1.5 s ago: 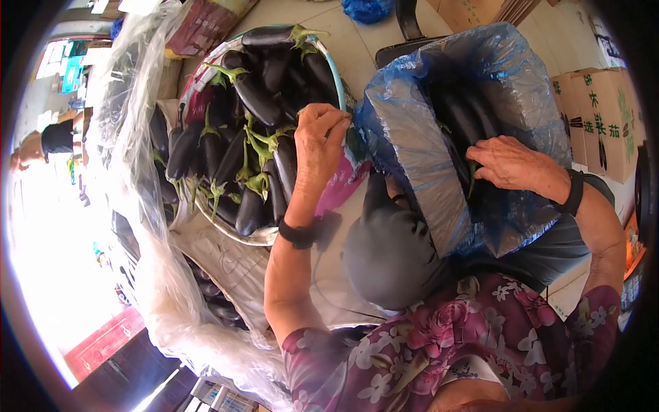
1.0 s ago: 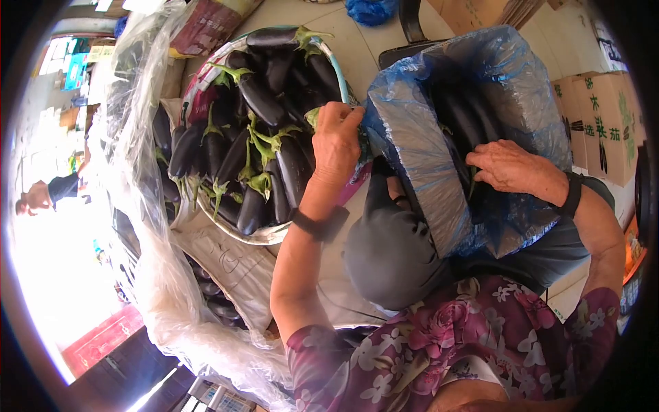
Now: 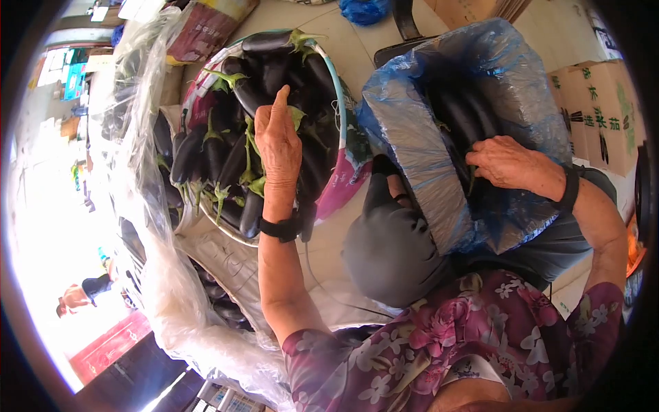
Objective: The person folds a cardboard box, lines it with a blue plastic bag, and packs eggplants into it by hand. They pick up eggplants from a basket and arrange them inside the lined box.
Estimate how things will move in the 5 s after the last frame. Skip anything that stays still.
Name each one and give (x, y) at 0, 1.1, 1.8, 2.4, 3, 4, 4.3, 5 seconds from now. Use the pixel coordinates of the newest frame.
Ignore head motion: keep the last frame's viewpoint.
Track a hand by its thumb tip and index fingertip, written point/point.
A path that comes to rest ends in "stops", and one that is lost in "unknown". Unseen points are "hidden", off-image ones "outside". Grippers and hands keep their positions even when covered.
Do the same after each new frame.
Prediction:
large dark purple eggplant: (302, 170) (521, 165) (553, 132) (507, 152) (518, 128) (505, 162) (494, 148) (501, 129)
left hand: (293, 116)/(294, 91) (349, 15)/(334, 6) (527, 214)/(518, 205) (287, 236)/(286, 207) (279, 269)/(286, 238) (340, 257)/(337, 252) (345, 248)/(341, 238) (317, 226)/(315, 216)
right hand: (482, 175)/(478, 165) (546, 189)/(486, 154) (577, 130)/(528, 92) (515, 163)/(484, 139) (542, 108)/(495, 98) (510, 185)/(493, 146) (493, 161)/(488, 142) (506, 155)/(509, 101)

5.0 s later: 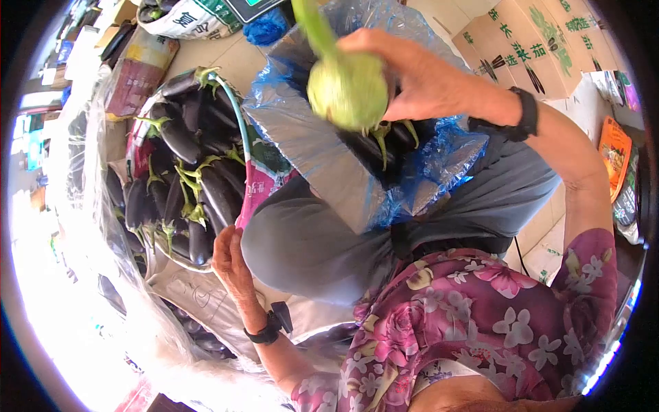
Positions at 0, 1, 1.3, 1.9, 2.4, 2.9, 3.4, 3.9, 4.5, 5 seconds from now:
large dark purple eggplant: (350, 88) (359, 115) (370, 114) (366, 106) (357, 98) (349, 120) (343, 115) stops
dark eggplant with long stem: (227, 109) (227, 109) (227, 109) (227, 109) (227, 109) (227, 109) (227, 109) (231, 100) (221, 145) (200, 182)
left hand: (237, 236)/(236, 228) (285, 244)/(278, 228) (290, 245)/(283, 229) (296, 221)/(292, 205) (306, 238)/(304, 223) (303, 242)/(301, 228) (215, 158)/(218, 151) (243, 101)/(230, 111) (203, 145)/(221, 139) (183, 188)/(189, 177)
right hand: (375, 112)/(333, 56) (354, 135)/(356, 68) (366, 119)/(380, 72) (353, 119)/(376, 67) (359, 88)/(348, 84) (348, 130)/(348, 96) (366, 121)/(362, 95) (369, 95)/(362, 79) (384, 101)/(368, 81) (391, 103)/(377, 80)

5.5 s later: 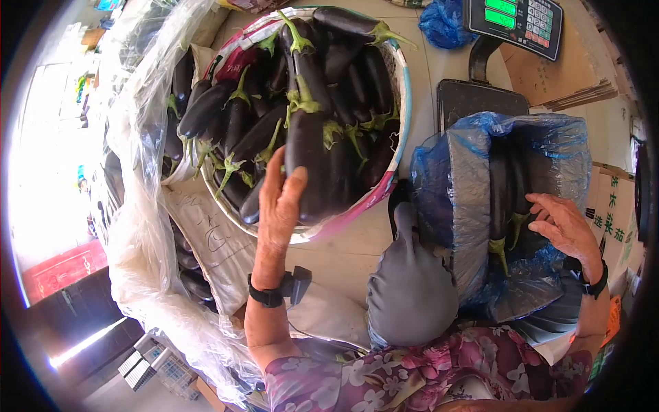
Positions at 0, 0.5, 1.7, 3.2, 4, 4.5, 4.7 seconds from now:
dark eggplant with long stem: (307, 163) (287, 139) (283, 153) stops
reddish purple eggplant: hidden (380, 148) (380, 148) (344, 79) (587, 334) (589, 312) (586, 310)
left hand: (300, 169)/(288, 146) (294, 156)/(267, 126) (378, 176)/(394, 157) (306, 94)/(272, 51) (558, 342)/(592, 245) (562, 337)/(589, 255) (563, 337)/(585, 251)
right hand: (534, 228)/(533, 196) (538, 233)/(536, 202) (532, 233)/(528, 204) (546, 227)/(544, 198) (536, 289)/(591, 233) (552, 313)/(558, 244) (556, 321)/(543, 261)

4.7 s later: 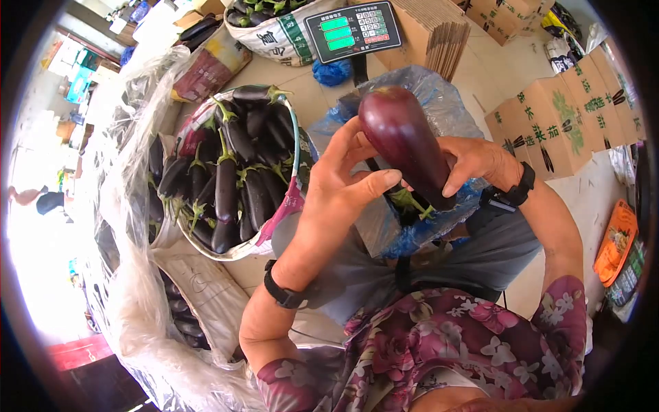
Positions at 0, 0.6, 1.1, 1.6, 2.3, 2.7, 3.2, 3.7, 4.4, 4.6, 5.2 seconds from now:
reddish purple eggplant: (406, 144) (361, 134) (378, 132) (377, 141) (261, 384) (305, 359) (339, 357) (310, 365) hidden hidden hidden
left hand: (403, 177)/(374, 117) (373, 132)/(350, 120) (363, 134)/(363, 125) (370, 133)/(371, 123) (258, 376)/(254, 361) (306, 363)/(302, 349) (340, 368)/(336, 358) (259, 295)/(251, 282) (294, 126)/(287, 121) (290, 114)/(279, 108) (288, 112)/(282, 109)
right hand: (451, 201)/(400, 166) (397, 175)/(378, 144) (417, 134)/(385, 150) (406, 143)/(377, 151) (387, 182)/(382, 167) (395, 151)/(390, 137) (410, 104)/(405, 93) (415, 128)/(410, 118) (420, 151)/(406, 135) (421, 151)/(410, 136) (422, 152)/(413, 136)

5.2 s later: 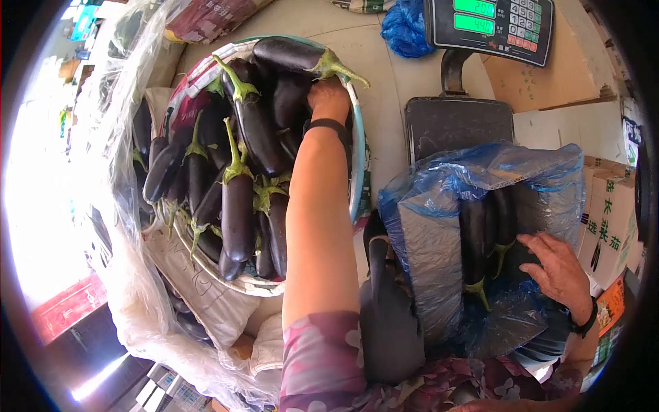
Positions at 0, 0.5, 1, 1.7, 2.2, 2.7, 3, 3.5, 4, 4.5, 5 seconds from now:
glossy dark eggplant with curved stem: hidden (332, 95) (236, 150) (557, 260) (577, 251) (540, 275) (521, 265) (511, 249) (511, 241) (517, 248) (516, 246)
left hand: (339, 86)/(329, 76) (352, 100)/(323, 81) (154, 177)/(149, 139) (596, 321)/(591, 245) (567, 327)/(567, 265) (529, 297)/(571, 275) (503, 298)/(550, 286) (514, 280)/(512, 245) (510, 251)/(511, 234) (334, 280)/(346, 213) (258, 260)/(262, 241)
right hand: (526, 271)/(525, 238) (523, 278)/(523, 244) (530, 289)/(533, 258) (536, 334)/(566, 269) (579, 300)/(582, 240) (573, 300)/(569, 257) (544, 254)/(531, 227) (521, 252)/(527, 216) (517, 256)/(510, 228) (527, 274)/(521, 248) (551, 318)/(560, 282)

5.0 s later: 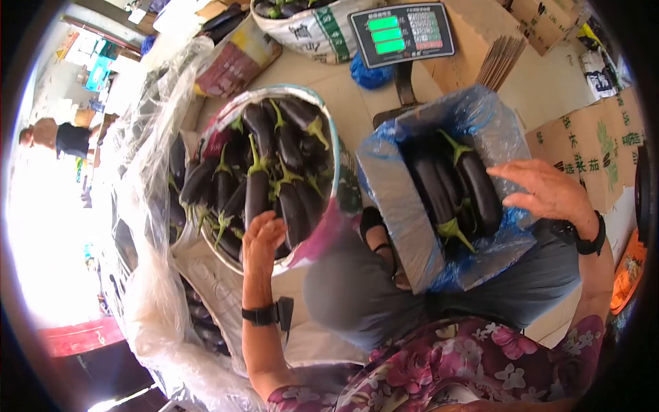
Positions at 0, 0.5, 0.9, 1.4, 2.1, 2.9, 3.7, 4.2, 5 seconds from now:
dark eggplant with long stem: (256, 198) (256, 191) (256, 193) (281, 199) (284, 194) (292, 211) stops
slender dark eggplant: (236, 200) (236, 200) (236, 200) (236, 200) (236, 200) (236, 200) (236, 200) (219, 194) (417, 189)
left hand: (270, 221)/(273, 212) (267, 209)/(263, 200) (267, 209)/(244, 200) (271, 204)/(279, 198) (283, 205)/(265, 191) (310, 226)/(289, 201) (256, 240)/(236, 221) (226, 219)/(223, 218) (379, 234)/(409, 236)
right hand: (511, 202)/(496, 168) (503, 202)/(490, 170) (503, 201)/(489, 170) (494, 203)/(480, 173) (478, 200)/(466, 173) (471, 202)/(459, 178) (474, 203)/(459, 179) (477, 200)/(466, 175) (492, 185)/(480, 157)

